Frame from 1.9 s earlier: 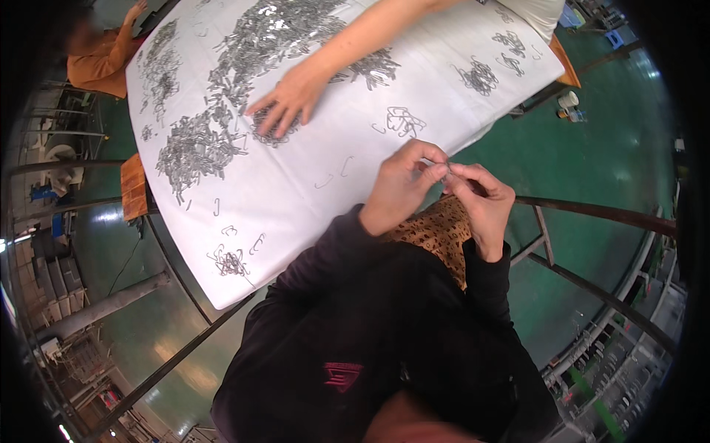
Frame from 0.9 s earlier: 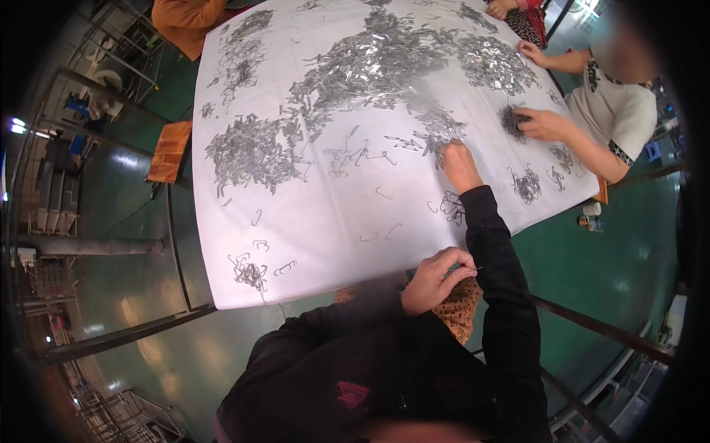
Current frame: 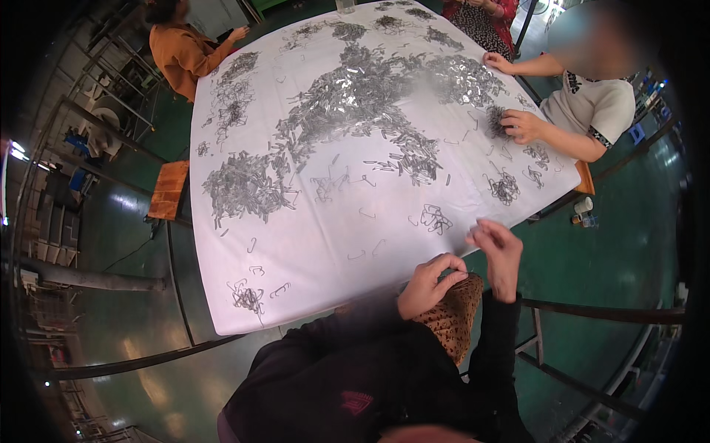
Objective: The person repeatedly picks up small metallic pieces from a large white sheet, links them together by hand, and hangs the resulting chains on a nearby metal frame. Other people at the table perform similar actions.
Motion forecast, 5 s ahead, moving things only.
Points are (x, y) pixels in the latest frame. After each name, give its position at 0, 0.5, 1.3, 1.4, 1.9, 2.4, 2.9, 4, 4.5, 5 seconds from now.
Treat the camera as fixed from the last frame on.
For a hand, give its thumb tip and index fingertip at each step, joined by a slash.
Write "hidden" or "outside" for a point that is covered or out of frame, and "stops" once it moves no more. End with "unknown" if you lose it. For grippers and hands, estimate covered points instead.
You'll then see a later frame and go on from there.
chain of metal hooks and clips: (465, 275) (473, 277) (466, 270) (469, 267) (471, 265) (445, 272) hidden hidden hidden (472, 263)
flat metal clip: (475, 225) (482, 268) hidden hidden hidden hidden hidden hidden hidden hidden
left hand: (463, 275)/(461, 269) (468, 275)/(468, 264) (440, 247)/(439, 245) (465, 258)/(465, 255) (459, 262)/(463, 261) (441, 255)/(441, 255) (453, 256)/(456, 258) (345, 186)/(343, 185) (411, 206)/(415, 203) (474, 258)/(476, 256)
right hand: (478, 234)/(478, 221) (485, 271)/(492, 261) (478, 268)/(480, 258) (478, 268)/(480, 258) (487, 247)/(486, 235) (427, 170)/(428, 170) (475, 236)/(473, 222) (470, 268)/(471, 256) (474, 271)/(475, 259) (475, 270)/(477, 259)

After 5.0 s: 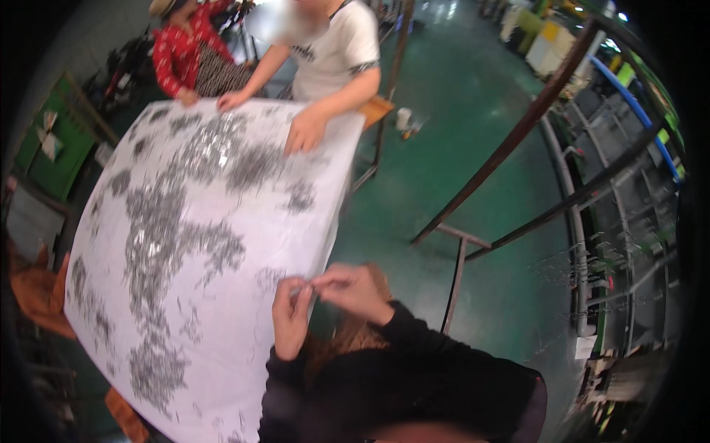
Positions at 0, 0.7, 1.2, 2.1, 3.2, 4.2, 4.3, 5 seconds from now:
flat metal clip: hidden hidden (235, 242) (296, 248) hidden hidden hidden hidden
left hand: (307, 286)/(308, 283) (305, 300)/(307, 298) (310, 302)/(311, 300) (310, 292)/(310, 290) (227, 296)/(225, 290) (306, 283)/(306, 278) (304, 285)/(303, 280) (301, 298)/(299, 296)
right hand: (321, 290)/(314, 282) (255, 247)/(248, 246) (252, 254)/(251, 252) (301, 252)/(293, 246) (332, 270)/(325, 263) (321, 284)/(316, 277) (318, 280)/(312, 272) (257, 252)/(248, 252)

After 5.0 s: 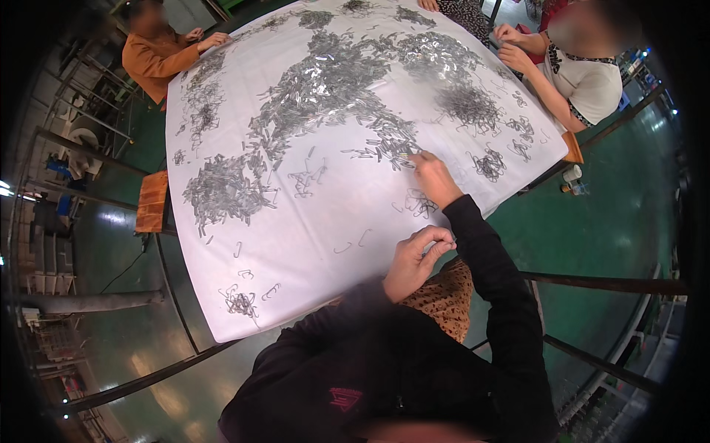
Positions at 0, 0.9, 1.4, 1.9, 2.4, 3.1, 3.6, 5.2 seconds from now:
chain of metal hooks and clips: (453, 246) (469, 232) (450, 243) (466, 241) (466, 248) (466, 252) (461, 262) (464, 248)
flat metal clip: (412, 158) (476, 226) hidden hidden hidden hidden hidden hidden
left hand: (450, 246)/(448, 242) (462, 239)/(462, 230) (319, 175)/(313, 175) (299, 168)/(294, 169) (471, 236)/(475, 233) (465, 248)/(467, 247) (453, 260)/(454, 257) (317, 175)/(314, 172)
right hand: (422, 171)/(415, 164) (480, 232)/(485, 217) (477, 237)/(480, 226) (486, 233)/(490, 219) (481, 243)/(483, 230) (473, 254)/(473, 245) (411, 171)/(403, 167) (501, 234)/(506, 222)

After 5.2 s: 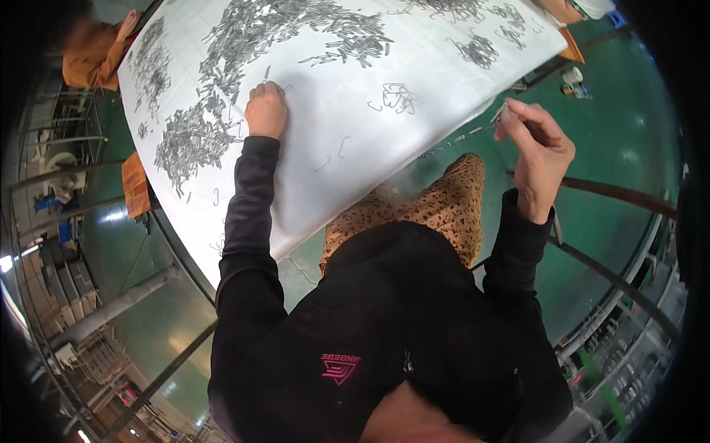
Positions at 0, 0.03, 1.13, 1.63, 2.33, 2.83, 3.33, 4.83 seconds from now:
chain of metal hooks and clips: (460, 138) (461, 138) (473, 141) (442, 162) (446, 162) (486, 129) (484, 130) (484, 150)
flat metal clip: hidden hidden hidden hidden (402, 51) (494, 122) (496, 121) hidden
left hand: (281, 92)/(277, 90) (282, 90)/(279, 87) (473, 117)/(479, 116) (434, 152)/(438, 150) (438, 153)/(442, 148) (476, 131)/(475, 122) (466, 134)/(463, 118) (495, 123)/(495, 115)
right hand: (506, 119)/(509, 104) (506, 119)/(509, 104) (521, 110)/(525, 90) (383, 42)/(382, 42) (409, 61)/(405, 55) (500, 127)/(504, 107) (501, 126)/(508, 112) (501, 141)/(507, 124)

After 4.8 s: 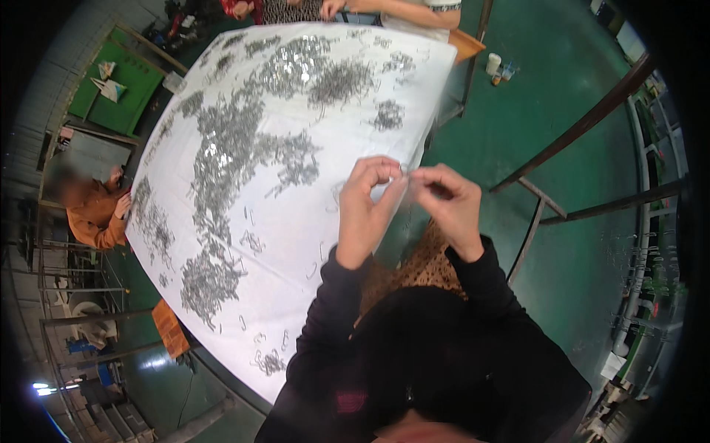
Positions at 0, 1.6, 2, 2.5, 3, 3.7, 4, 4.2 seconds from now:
left hand: (401, 180)/(398, 174) (410, 198)/(410, 193) (410, 197)/(410, 192) (409, 196)/(411, 192) (445, 218)/(447, 211) (259, 219)/(258, 222) (277, 215)/(276, 209) (298, 222)/(298, 217)

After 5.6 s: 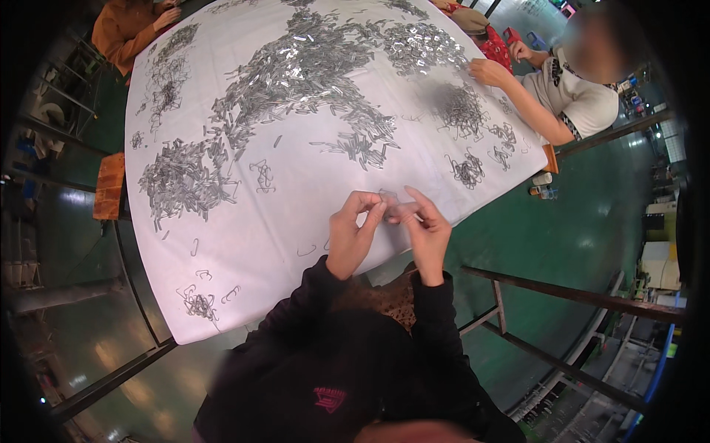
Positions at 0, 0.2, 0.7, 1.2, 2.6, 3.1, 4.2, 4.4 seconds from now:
short chain of metal hooks and clips: (387, 199) (375, 200) (374, 209) (413, 213) (448, 264) (453, 257) (442, 277) (461, 265)
flat metal clip: hidden hidden (387, 149) (419, 205) hidden hidden hidden hidden
flat metal clip: hidden hidden hidden hidden hidden hidden (430, 187) (476, 239)
left hand: (382, 204)/(382, 202) (371, 206)/(370, 201) (368, 215)/(367, 211) (404, 224)/(401, 216) (446, 264)/(451, 259) (449, 255)/(450, 250) (435, 274)/(437, 271) (455, 264)/(456, 260)
right hand: (403, 207)/(404, 190) (399, 157)/(397, 150) (387, 151)/(387, 147) (422, 209)/(427, 195) (449, 264)/(453, 257) (452, 263)/(458, 253) (436, 202)/(432, 190) (479, 246)/(479, 234)

